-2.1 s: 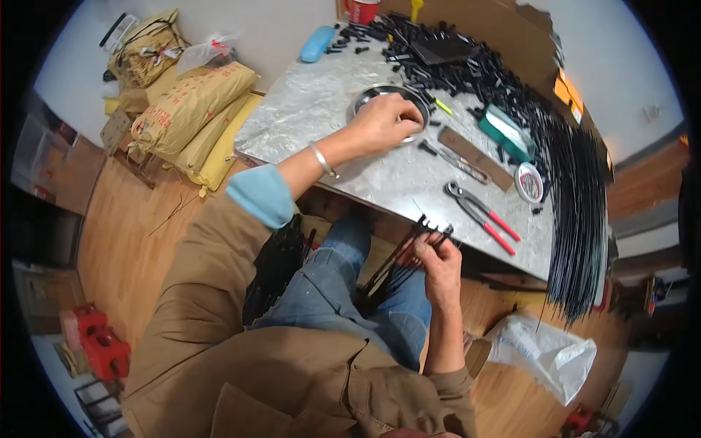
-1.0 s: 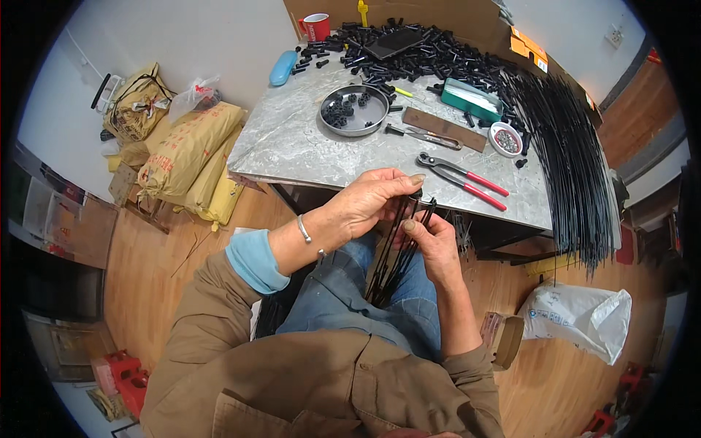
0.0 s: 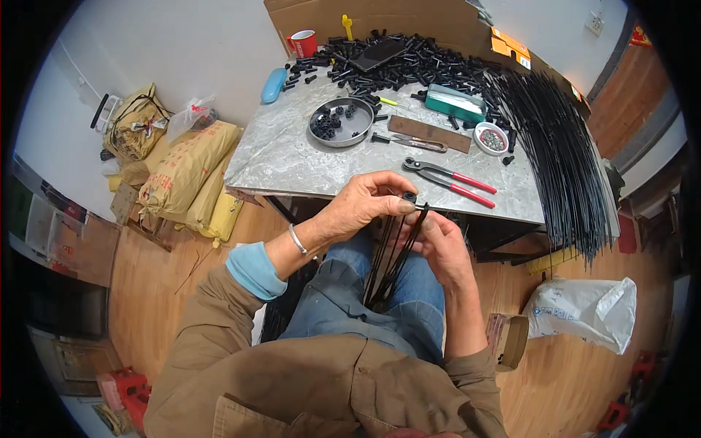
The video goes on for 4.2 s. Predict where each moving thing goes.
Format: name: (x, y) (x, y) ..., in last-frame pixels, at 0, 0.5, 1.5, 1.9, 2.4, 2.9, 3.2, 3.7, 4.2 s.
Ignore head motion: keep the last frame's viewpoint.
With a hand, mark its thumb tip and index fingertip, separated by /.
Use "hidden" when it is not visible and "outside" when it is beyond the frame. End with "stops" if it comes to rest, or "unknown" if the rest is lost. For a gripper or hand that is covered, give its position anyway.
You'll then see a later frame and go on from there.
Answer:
bundle of black umbrella ribs: (392, 256) (394, 261) (396, 267) stops
small black plastic hub: (410, 198) (415, 206) (417, 220) (412, 229) (413, 209) (397, 214) (396, 213) (400, 214) (404, 216)
left hand: (408, 206)/(414, 192) (409, 216)/(417, 202) (411, 221)/(423, 221) (407, 230)/(424, 230) (404, 211)/(407, 206) (404, 224)/(405, 215) (400, 226)/(406, 217) (401, 225)/(411, 214) (408, 226)/(411, 212)
right hand: (417, 220)/(408, 222) (410, 226)/(408, 228) (418, 235)/(407, 240) (411, 239)/(407, 247) (407, 226)/(410, 242) (397, 234)/(401, 246) (402, 233)/(405, 239) (404, 233)/(406, 240) (411, 228)/(412, 223)

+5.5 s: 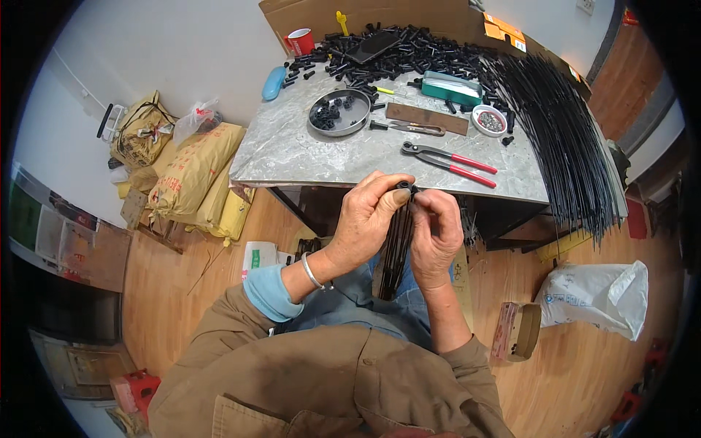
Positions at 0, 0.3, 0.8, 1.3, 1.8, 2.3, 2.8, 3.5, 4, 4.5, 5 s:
bundle of black umbrella ribs: (395, 246) (397, 245) (395, 244) (394, 246) (393, 246) (389, 248) (381, 248) (372, 253) (370, 251) (370, 253) (361, 244)
small black plastic hub: (403, 187) (404, 189) (401, 183) (400, 188) (396, 187) (394, 192) (387, 189) (383, 190) (381, 187) (386, 193) (374, 192)
left hand: (405, 193)/(411, 182) (405, 197)/(410, 186) (406, 190)/(404, 179) (402, 196)/(405, 186) (399, 194)/(400, 186) (404, 201)/(401, 200) (401, 196)/(397, 200) (387, 194)/(399, 206) (387, 191)/(396, 201) (391, 194)/(398, 204) (355, 174)/(388, 204)
right hand: (413, 205)/(420, 197) (416, 198)/(422, 190) (410, 198)/(418, 192) (411, 197)/(420, 194) (404, 216)/(409, 205) (401, 220)/(405, 216) (397, 224)/(397, 221) (414, 204)/(412, 209) (405, 204)/(408, 196) (410, 206)/(419, 205) (450, 171)/(459, 163)

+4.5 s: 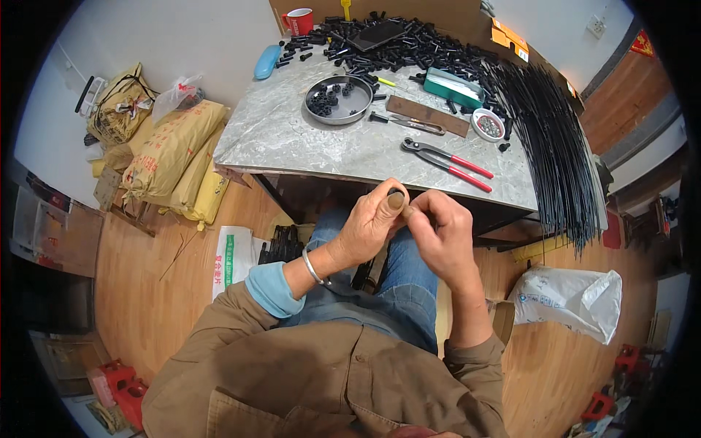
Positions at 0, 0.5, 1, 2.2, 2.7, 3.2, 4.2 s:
bundle of black umbrella ribs: (371, 254) (363, 245) (362, 255) (355, 259) (365, 268) (362, 275) (361, 281)
small black plastic hub: (393, 193) (379, 190) hidden hidden hidden hidden hidden
red-handled pincers: (445, 161) (437, 159) (471, 158) (408, 235) (422, 241) (416, 267) (414, 278)
left hand: (401, 196)/(401, 204) (363, 171)/(391, 203) (367, 167)/(384, 202) (365, 173)/(386, 209) (377, 195)/(390, 222) (363, 209)/(380, 231) (376, 214)/(390, 244)
right hand: (415, 208)/(423, 208) (448, 172)/(458, 165) (461, 180)/(468, 185) (424, 273)/(418, 257) (436, 261)/(441, 247) (432, 280)/(428, 280) (417, 296)/(406, 301)

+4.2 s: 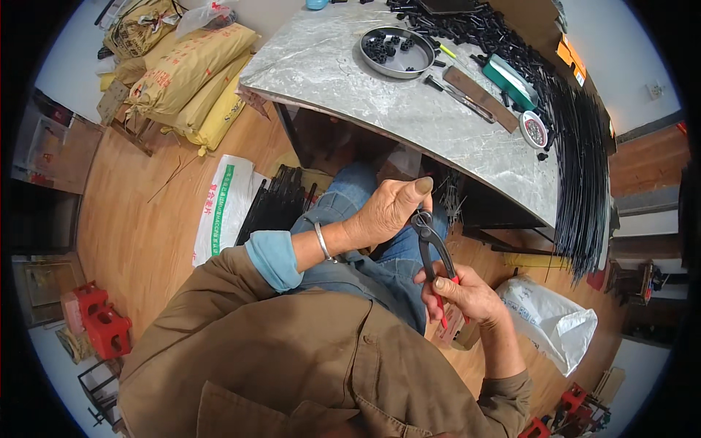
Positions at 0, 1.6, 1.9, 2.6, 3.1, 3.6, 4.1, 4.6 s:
bundle of black umbrella ribs: (383, 250) (392, 199) (398, 199) (399, 201) (386, 210) (381, 220) (377, 229) (357, 227)
small black plastic hub: hidden hidden hidden (418, 167) (415, 161) (412, 181) (392, 171) (375, 169)
red-handled pincers: (435, 260) (540, 118) (540, 117) (546, 111) (536, 151) (470, 171) (440, 163) (417, 161)
left hand: (424, 184)/(420, 217) (404, 138)/(413, 179) (409, 135)/(421, 178) (413, 140)/(430, 179) (408, 150)/(429, 174) (422, 192)/(431, 169) (391, 171)/(411, 153) (363, 160)/(396, 153)
right hand: (436, 280)/(418, 281) (540, 133)/(545, 134) (543, 133)/(549, 137) (545, 128)/(549, 130) (531, 137)/(523, 143) (447, 160)/(435, 177) (418, 154)/(418, 155) (389, 169)/(385, 175)

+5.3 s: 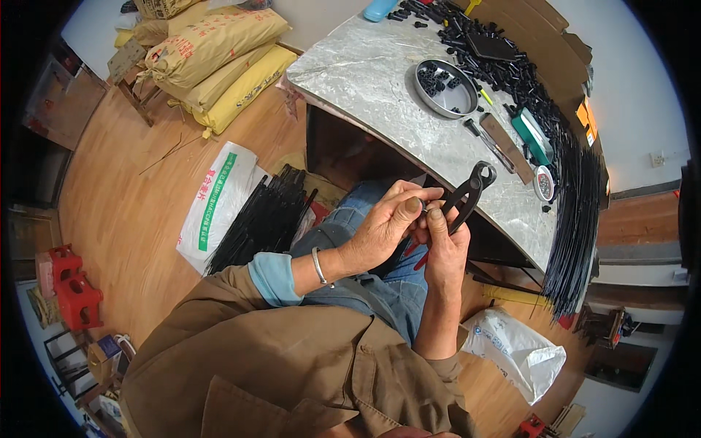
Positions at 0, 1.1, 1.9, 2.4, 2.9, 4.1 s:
bundle of black umbrella ribs: (394, 258) hidden hidden hidden hidden (417, 251)
red-handled pincers: (458, 207) (461, 212) (464, 212) (462, 212) (464, 210) (453, 256)
left hand: (420, 201)/(439, 195) (423, 203)/(442, 196) (424, 202)/(443, 197) (427, 202)/(445, 197) (432, 198)/(449, 196) (441, 168)/(444, 215)
right hand: (435, 206)/(425, 211) (439, 208)/(429, 214) (439, 206)/(430, 211) (439, 206)/(431, 213) (443, 205)/(437, 207) (447, 276)/(429, 262)

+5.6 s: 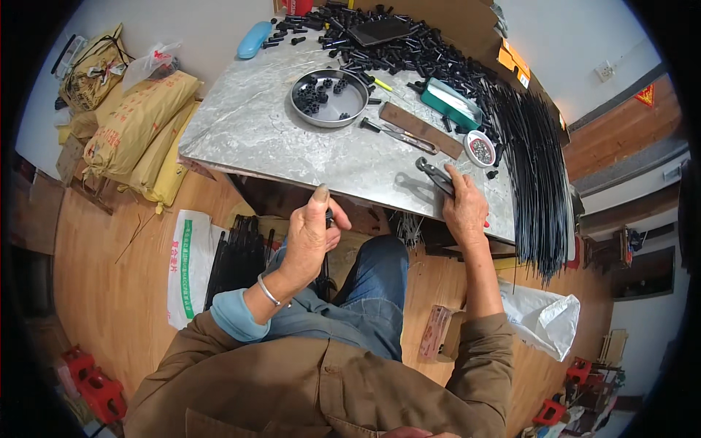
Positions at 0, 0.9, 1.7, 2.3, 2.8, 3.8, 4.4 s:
red-handled pincers: (449, 188) (417, 225) (422, 242) (414, 242) (414, 243) (404, 257) (401, 302)
left hand: (317, 188)/(340, 229) (327, 189)/(347, 230) (368, 248)/(389, 239) (364, 244)/(386, 229) (366, 241)/(389, 229) (367, 241)/(388, 233) (366, 216)/(380, 259)
right hand: (451, 195)/(446, 167) (417, 223)/(418, 207) (404, 237)/(392, 248) (391, 241)/(381, 249) (388, 242)/(380, 247) (375, 245)/(375, 249) (387, 313)/(376, 308)

